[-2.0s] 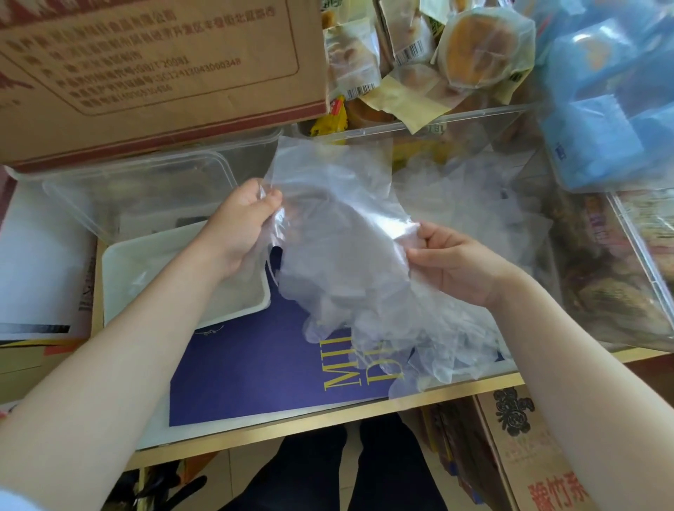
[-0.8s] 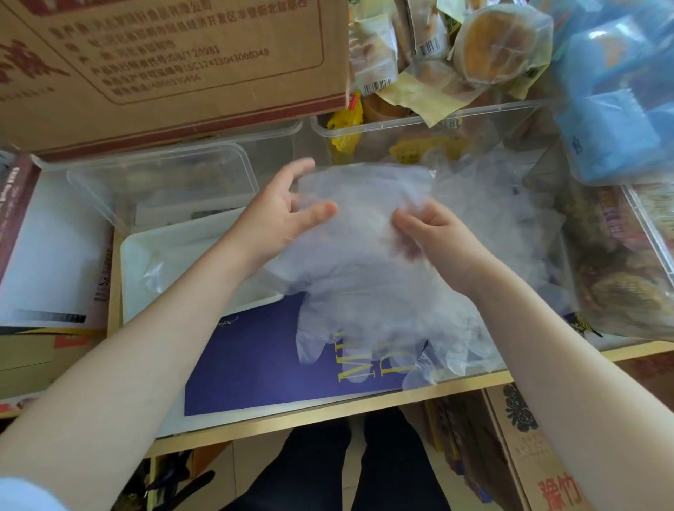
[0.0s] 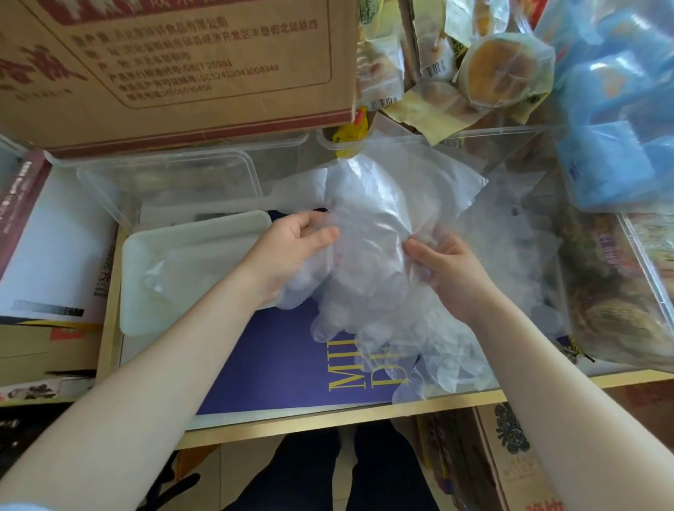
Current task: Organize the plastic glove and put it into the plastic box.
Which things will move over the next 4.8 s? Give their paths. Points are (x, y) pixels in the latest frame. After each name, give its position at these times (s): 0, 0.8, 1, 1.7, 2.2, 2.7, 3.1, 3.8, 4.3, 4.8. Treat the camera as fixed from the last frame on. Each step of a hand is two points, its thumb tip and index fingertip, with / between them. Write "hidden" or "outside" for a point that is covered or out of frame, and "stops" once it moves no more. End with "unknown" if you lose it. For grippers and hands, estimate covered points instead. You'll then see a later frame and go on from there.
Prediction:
small stack of clear plastic gloves: (374, 227) (374, 227) (358, 239) (318, 253) (298, 257) (236, 290) (182, 273) (209, 271) (218, 272) (218, 267)
left hand: (335, 229)/(339, 223) (278, 184)/(335, 194) (293, 182)/(345, 196) (304, 204)/(307, 200) (289, 242)/(277, 197) (210, 236)/(205, 229) (141, 240)/(130, 233) (201, 293)/(195, 259) (197, 285)/(199, 248) (212, 251)/(214, 235)
right hand: (405, 242)/(404, 239) (442, 261)/(412, 261) (421, 241)/(404, 264) (337, 251)/(341, 246) (305, 236)/(329, 246) (248, 257)/(249, 245) (223, 243)/(231, 219) (259, 246)/(256, 217) (257, 279)/(243, 242) (285, 260)/(285, 219)

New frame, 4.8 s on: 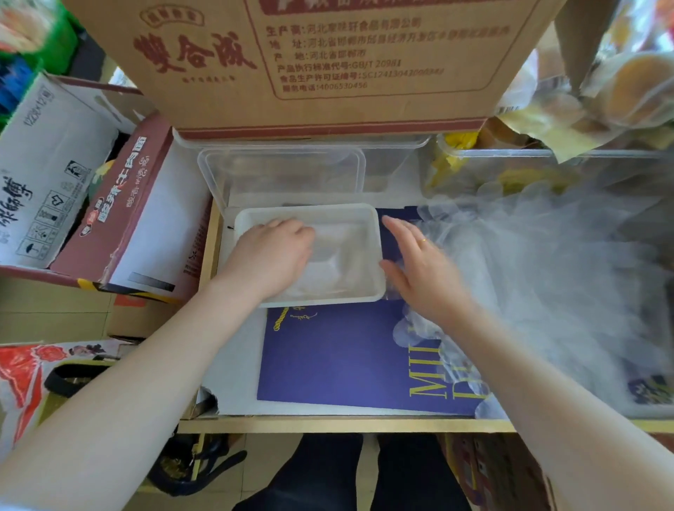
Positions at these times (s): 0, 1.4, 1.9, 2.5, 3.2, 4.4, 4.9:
small stack of clear plastic gloves: (316, 261) (279, 251) stops
clear plastic glove: hidden (547, 272) (616, 291) (652, 322) (593, 388) (560, 355) outside
clear plastic glove: hidden hidden hidden hidden hidden (636, 329) outside
left hand: (310, 244)/(309, 228) (533, 253)/(538, 258) outside/(640, 248) (655, 283)/outside (543, 360)/(544, 359) (609, 296)/(611, 308) outside
right hand: (382, 261)/(384, 221) (571, 266)/(580, 253) (634, 237)/(634, 260) outside/(670, 243) (622, 278)/(636, 286) (648, 283)/(643, 284) outside

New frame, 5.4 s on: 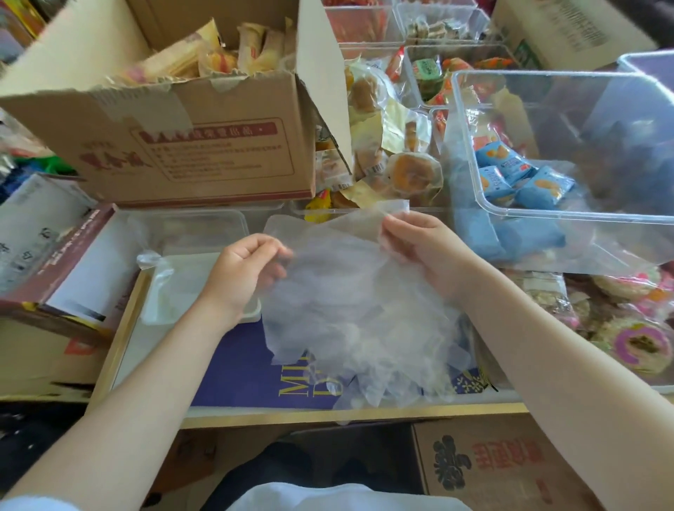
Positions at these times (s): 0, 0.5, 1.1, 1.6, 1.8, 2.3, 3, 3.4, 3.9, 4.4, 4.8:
clear plastic glove: (305, 295) (271, 273) (269, 242) (277, 272) (270, 269) (286, 297) (300, 298) (323, 296) (326, 292) (319, 287) (316, 289)
clear plastic glove: (363, 279) (347, 256) (379, 226) hidden hidden hidden hidden hidden hidden hidden hidden
left hand: (274, 243)/(288, 254) (231, 232)/(246, 235) (242, 200)/(258, 198) (278, 234)/(300, 230) (291, 261)/(294, 239) (272, 244)/(284, 260) (290, 244)/(299, 256) (277, 321)/(279, 318) (306, 260)/(306, 261) (288, 242)/(313, 261) (288, 256)/(298, 252)
right hand: (381, 219)/(384, 235) (373, 220)/(371, 228) (411, 192)/(393, 197) (285, 251)/(292, 224) (290, 284)/(285, 229) (340, 248)/(340, 245) (341, 254)/(336, 260) (372, 241)/(354, 235) (351, 261)/(345, 267) (352, 252)/(352, 255) (350, 251)/(351, 260)

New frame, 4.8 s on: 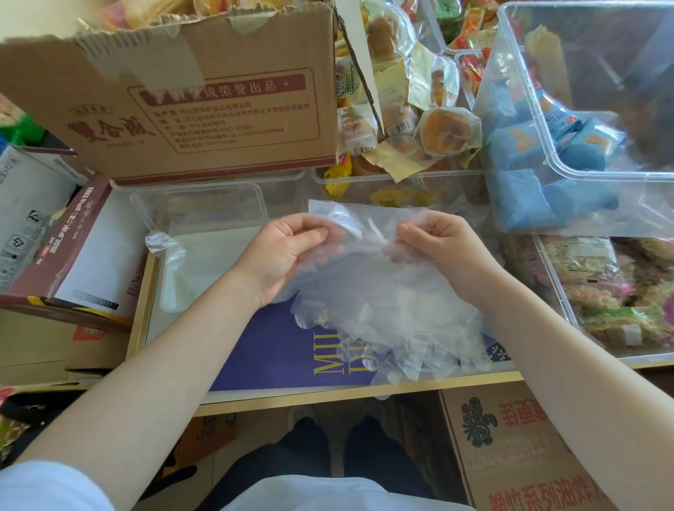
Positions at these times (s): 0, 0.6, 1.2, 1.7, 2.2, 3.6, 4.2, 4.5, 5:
clear plastic glove: (360, 269) (318, 262) (314, 318) (342, 309) (373, 315) (384, 285) (313, 246) (332, 233) (318, 200)
clear plastic glove: hidden hidden hidden (392, 232) (437, 234) (455, 237) (448, 194) (431, 200) (468, 208)
left hand: (325, 234)/(338, 230) (273, 216)/(289, 217) (307, 270)/(318, 273) (368, 270)/(372, 276) (373, 269)/(385, 273) (378, 228)/(397, 237) (284, 199)/(284, 196) (319, 177)/(329, 182) (280, 174)/(304, 170)
right hand: (395, 225)/(398, 236) (361, 291)/(366, 300) (399, 295)/(405, 287) (420, 240)/(410, 241) (466, 239)/(439, 246) (466, 182)/(469, 189) (479, 167)/(488, 172) (475, 169)/(467, 176) (492, 158)/(486, 174)

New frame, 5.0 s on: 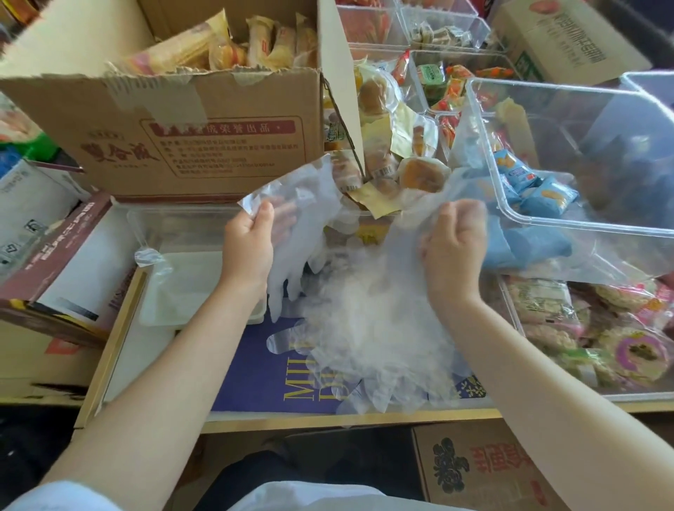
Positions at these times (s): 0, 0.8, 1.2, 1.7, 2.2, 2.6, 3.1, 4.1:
clear plastic glove: (297, 227) (333, 289) (349, 308) (368, 286) (367, 285) (344, 330) (296, 324) (314, 346)
left hand: (265, 202)/(287, 200) (328, 251)/(347, 251) (310, 257)/(342, 259) (326, 286)/(319, 304) (335, 305)/(340, 283) (309, 270)/(317, 281) (271, 277)/(268, 294) (344, 302)/(337, 307)
right hand: (446, 201)/(441, 214) (366, 264)/(341, 252) (379, 255)/(378, 252) (406, 209)/(411, 225) (389, 256)/(392, 262) (367, 319)/(367, 313) (370, 315)/(378, 303) (369, 290)/(370, 288)

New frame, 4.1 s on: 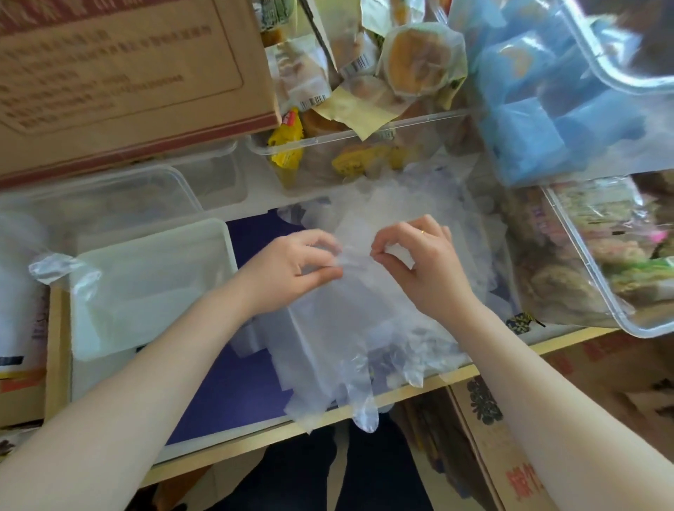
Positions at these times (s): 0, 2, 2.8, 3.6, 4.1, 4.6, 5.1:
clear plastic glove: (321, 337) (294, 298) (292, 255) (280, 236) (300, 255) (310, 260) (322, 288)
clear plastic glove: (379, 284) (356, 296) (371, 265) (444, 231) hidden hidden hidden
left hand: (348, 271)/(338, 276) (287, 216)/(309, 229) (278, 204)/(289, 209) (278, 197)/(289, 201) (269, 211)/(298, 221) (283, 222)/(300, 227) (298, 281)/(312, 278)
right hand: (378, 246)/(377, 243) (357, 250)/(359, 255) (370, 260)/(371, 261) (461, 198)/(462, 221) (285, 223)/(269, 241) (335, 226)/(354, 195) (367, 252)/(360, 250)

